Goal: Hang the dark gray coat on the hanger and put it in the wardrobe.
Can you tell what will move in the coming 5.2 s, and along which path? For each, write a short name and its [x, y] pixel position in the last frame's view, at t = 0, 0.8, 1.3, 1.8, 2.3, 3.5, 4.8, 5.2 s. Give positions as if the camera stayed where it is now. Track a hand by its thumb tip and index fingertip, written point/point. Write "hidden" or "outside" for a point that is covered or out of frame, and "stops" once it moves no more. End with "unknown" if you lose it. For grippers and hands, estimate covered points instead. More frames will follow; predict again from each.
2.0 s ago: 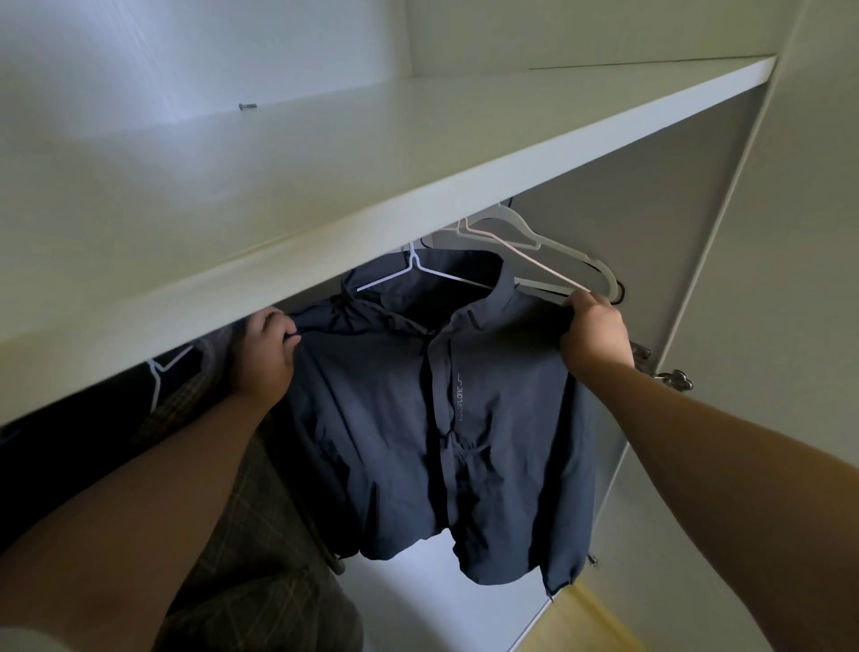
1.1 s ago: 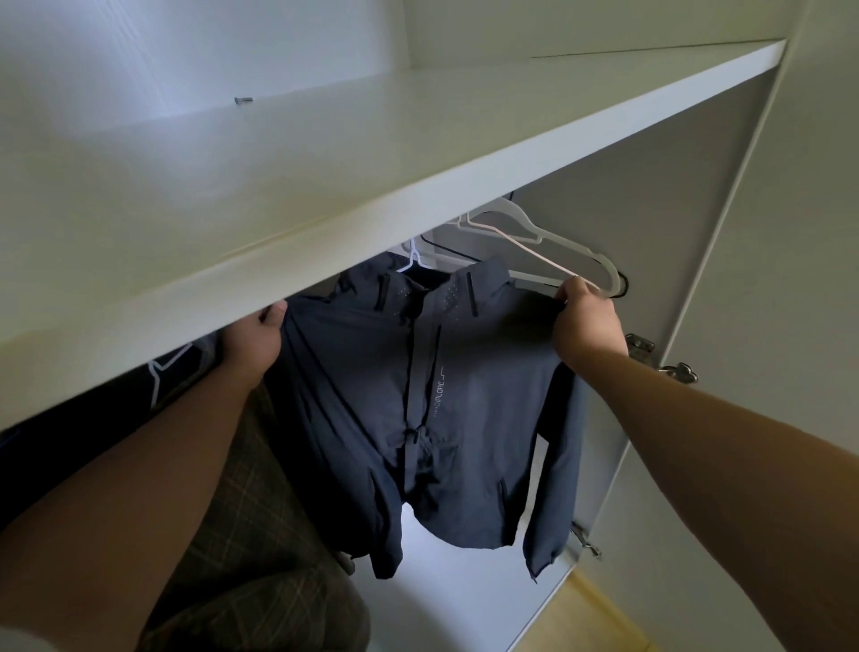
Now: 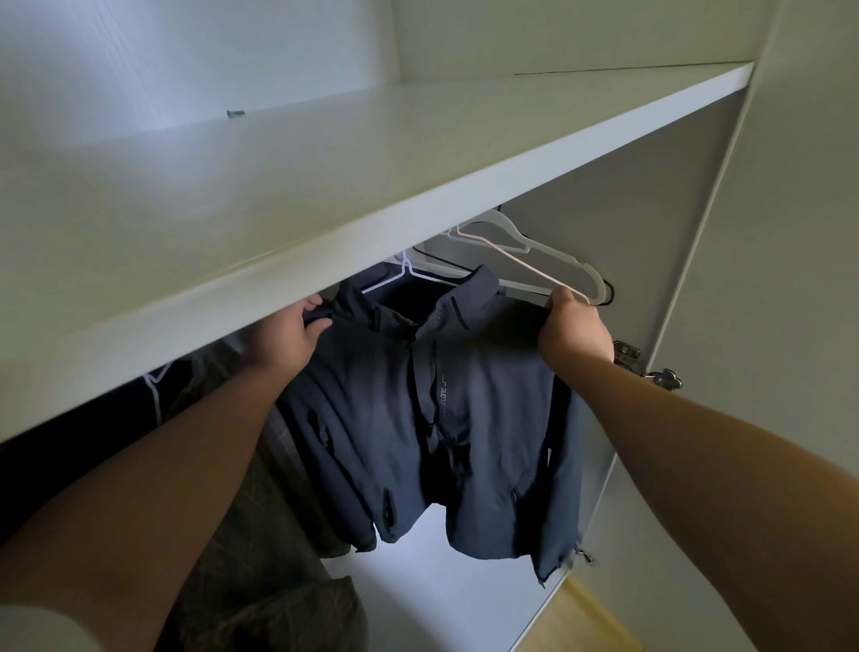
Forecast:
dark gray coat: [436, 410] [432, 422] [435, 410] [442, 406] [429, 409] [427, 417] [460, 543] [448, 582]
white wire hanger: [405, 269] [403, 271] [405, 270] [406, 269] [407, 270] [402, 271] [291, 293] [256, 309]
left hand: [325, 319]/[316, 307] [309, 301]/[314, 316] [304, 323]/[306, 313] [293, 343]/[293, 340] [293, 351]/[302, 349] [276, 348]/[276, 350] [289, 297]/[311, 305] [253, 320]/[271, 321]
right hand: [562, 325]/[554, 312] [537, 306]/[536, 316] [529, 300]/[525, 307] [529, 290]/[532, 299] [557, 330]/[539, 306] [568, 363]/[559, 338] [379, 429]/[384, 441] [383, 468]/[375, 430]

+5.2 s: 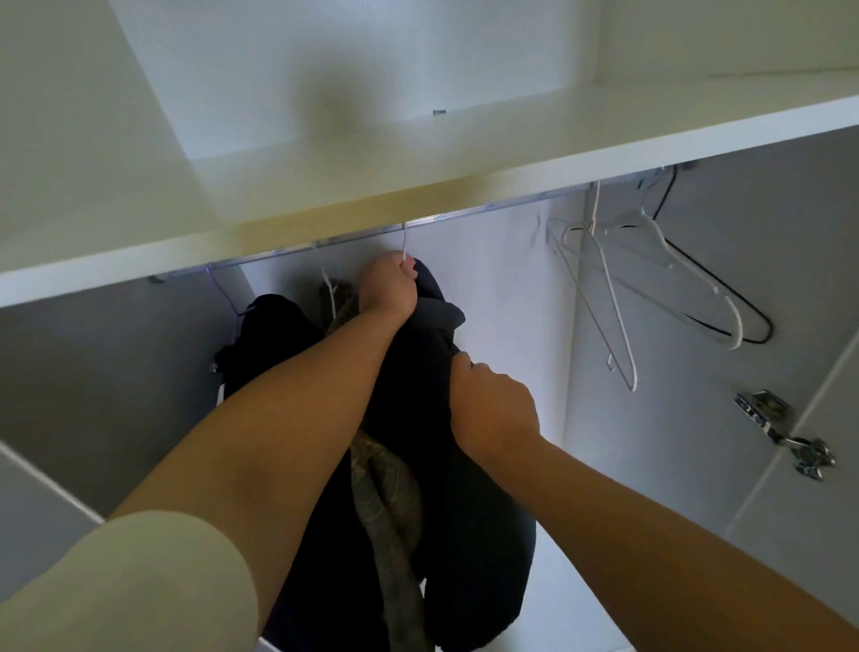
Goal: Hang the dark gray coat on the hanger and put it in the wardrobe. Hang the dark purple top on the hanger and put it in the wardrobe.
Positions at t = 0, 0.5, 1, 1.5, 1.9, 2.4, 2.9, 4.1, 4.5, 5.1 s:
dark gray coat: [454, 470] [512, 465] [498, 423] [498, 423] [498, 423] [498, 423] [498, 423] hidden hidden hidden
pale pink wire hanger: [600, 289] [600, 289] [600, 289] [585, 269] [548, 265] [573, 231] [590, 288] outside hidden hidden
left hand: [401, 267]/[414, 271] [540, 274]/[542, 273] [575, 297]/[572, 316] [591, 284]/[579, 283] [605, 280]/[586, 267] [586, 271]/[586, 227] [577, 262]/[595, 254] outside unknown
right hand: [453, 399]/[457, 370] [508, 392]/[506, 381] [602, 344]/[629, 341] [627, 364]/[639, 348] [635, 366]/[653, 351] [634, 371]/[643, 359] [614, 332]/[613, 331] unknown

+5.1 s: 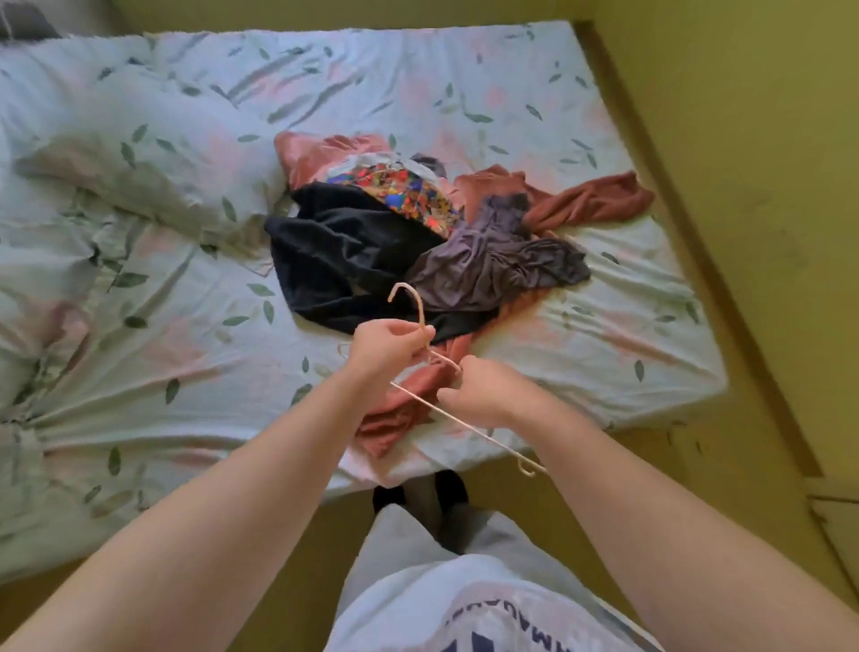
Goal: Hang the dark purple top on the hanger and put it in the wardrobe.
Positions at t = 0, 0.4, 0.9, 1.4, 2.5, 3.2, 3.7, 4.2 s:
pale pink wire hanger: [436, 383] [518, 361] [506, 397] [502, 407] [289, 334] hidden hidden hidden
dark purple top: [490, 262] [490, 262] [490, 262] [494, 259] outside hidden hidden hidden
left hand: [432, 333]/[429, 339] [469, 312]/[494, 310] [435, 286]/[418, 284] [437, 284]/[428, 283] outside unknown
right hand: [444, 388]/[461, 380] [523, 364]/[515, 358] [499, 407]/[499, 409] [500, 417]/[499, 419] [257, 312]/[265, 310] unknown

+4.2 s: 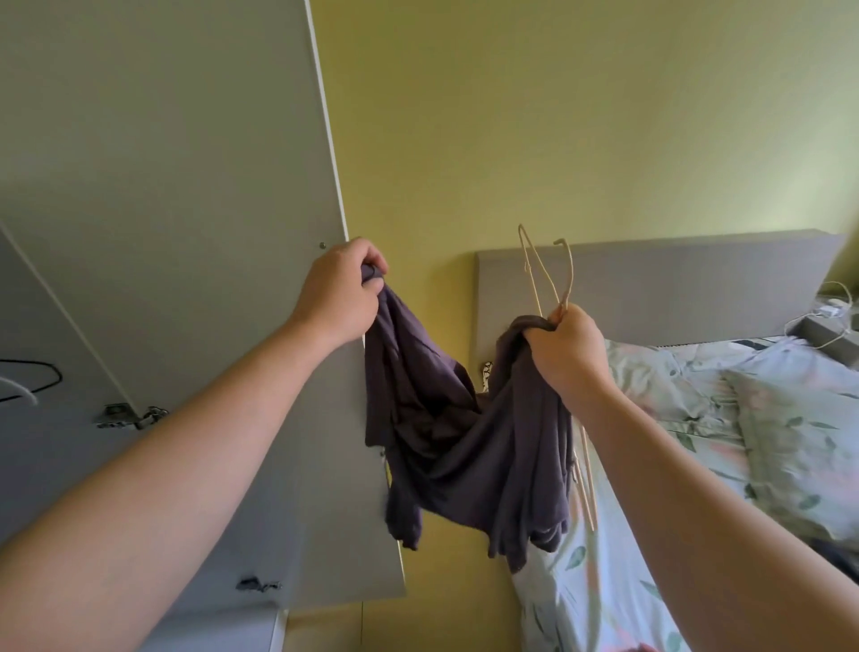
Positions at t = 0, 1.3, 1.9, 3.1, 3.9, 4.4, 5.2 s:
pale pink wire hanger: [558, 363] [577, 363] [568, 352] [500, 365] [438, 485] [328, 465] [256, 519]
dark purple top: [467, 444] [459, 461] [444, 420] [414, 442] [266, 577] [157, 556] [187, 604]
left hand: [372, 278]/[382, 272] [298, 368]/[291, 362] [267, 280]/[280, 289] [361, 302]/[355, 326] [201, 440]/[244, 424] [111, 418]/[114, 432] [199, 422]/[233, 411]
right hand: [537, 331]/[543, 331] [578, 353]/[575, 330] [548, 317]/[566, 313] [518, 376]/[509, 370] [398, 448]/[411, 458] [310, 418]/[331, 441] [261, 426]/[274, 431]

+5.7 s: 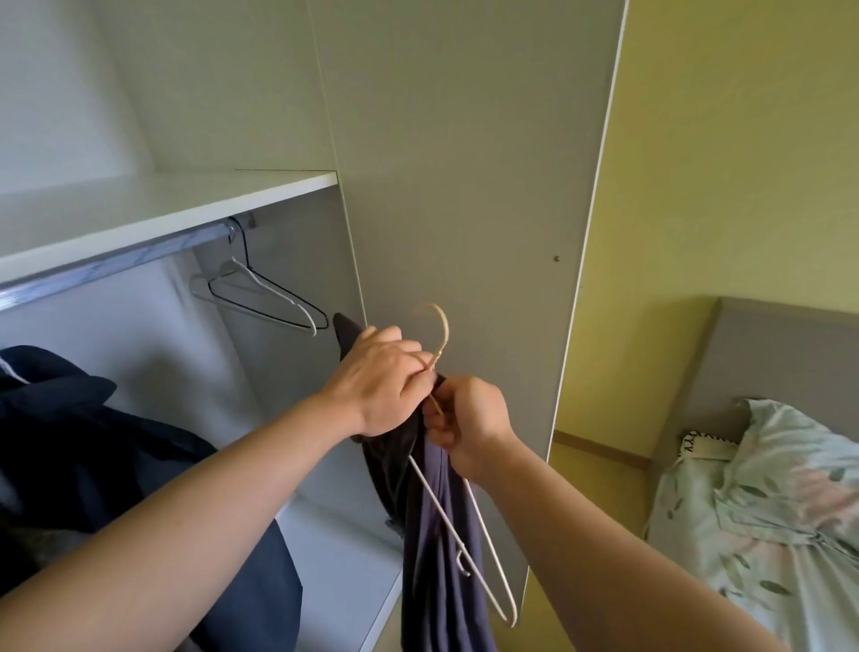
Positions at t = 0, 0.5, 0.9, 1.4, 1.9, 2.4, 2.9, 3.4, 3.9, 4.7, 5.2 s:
pale pink wire hanger: [436, 450] [442, 420] [415, 396] [438, 441] [420, 417] [363, 395] [369, 386] [363, 370] [367, 366] [361, 405] [366, 379]
dark purple top: [427, 511] [406, 479] [408, 456] [441, 473] [397, 436] [393, 427] [392, 433] [392, 439] [406, 429] [426, 448] [424, 446]
left hand: [434, 364]/[412, 387] [445, 352]/[410, 369] [435, 336]/[395, 348] [464, 398]/[431, 387] [440, 368]/[400, 361] [373, 350]/[354, 337] [368, 335]/[359, 323] [356, 318]/[352, 315] [359, 318]/[355, 311] [358, 349]/[366, 343] [358, 324]/[358, 330]
right hand: [439, 404]/[432, 401] [429, 445]/[447, 443] [481, 441]/[475, 450] [449, 351]/[452, 354] [511, 394]/[506, 399] [517, 403]/[527, 415] [517, 405]/[550, 408] [550, 392]/[570, 418] [559, 385]/[561, 401] [559, 364]/[543, 387] [558, 367]/[535, 386]

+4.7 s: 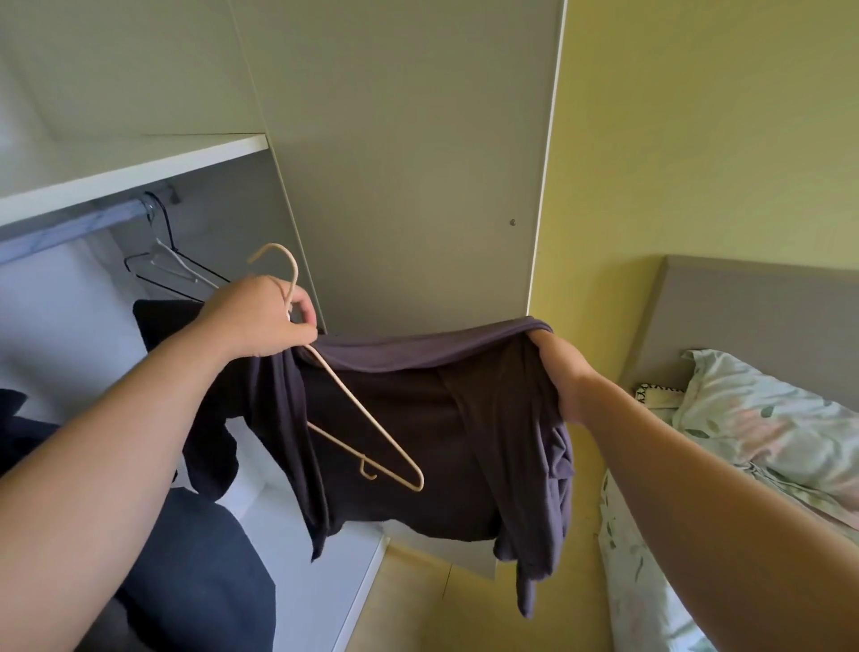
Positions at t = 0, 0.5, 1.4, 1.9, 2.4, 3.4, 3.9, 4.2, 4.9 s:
pale pink wire hanger: [315, 393] [318, 364] [315, 316] [352, 278] [422, 257] [335, 324] [362, 364] [391, 367] [412, 341]
dark purple top: [389, 430] [387, 429] [399, 439] [368, 416] [399, 443] [404, 437] [426, 454] [409, 445] [432, 419]
left hand: [306, 332]/[315, 325] [304, 304]/[304, 312] [282, 305]/[288, 274] [325, 262]/[326, 233] [396, 253]/[388, 212] [348, 270]/[342, 293] [393, 307]/[370, 332] [427, 322]/[385, 333] [444, 330]/[432, 298]
right hand: [521, 332]/[505, 356] [520, 336]/[498, 356] [513, 389]/[526, 373] [475, 429]/[446, 429] [416, 403]/[466, 397] [513, 329]/[531, 332] [506, 315]/[527, 317] [504, 298]/[510, 305] [461, 334]/[473, 334]

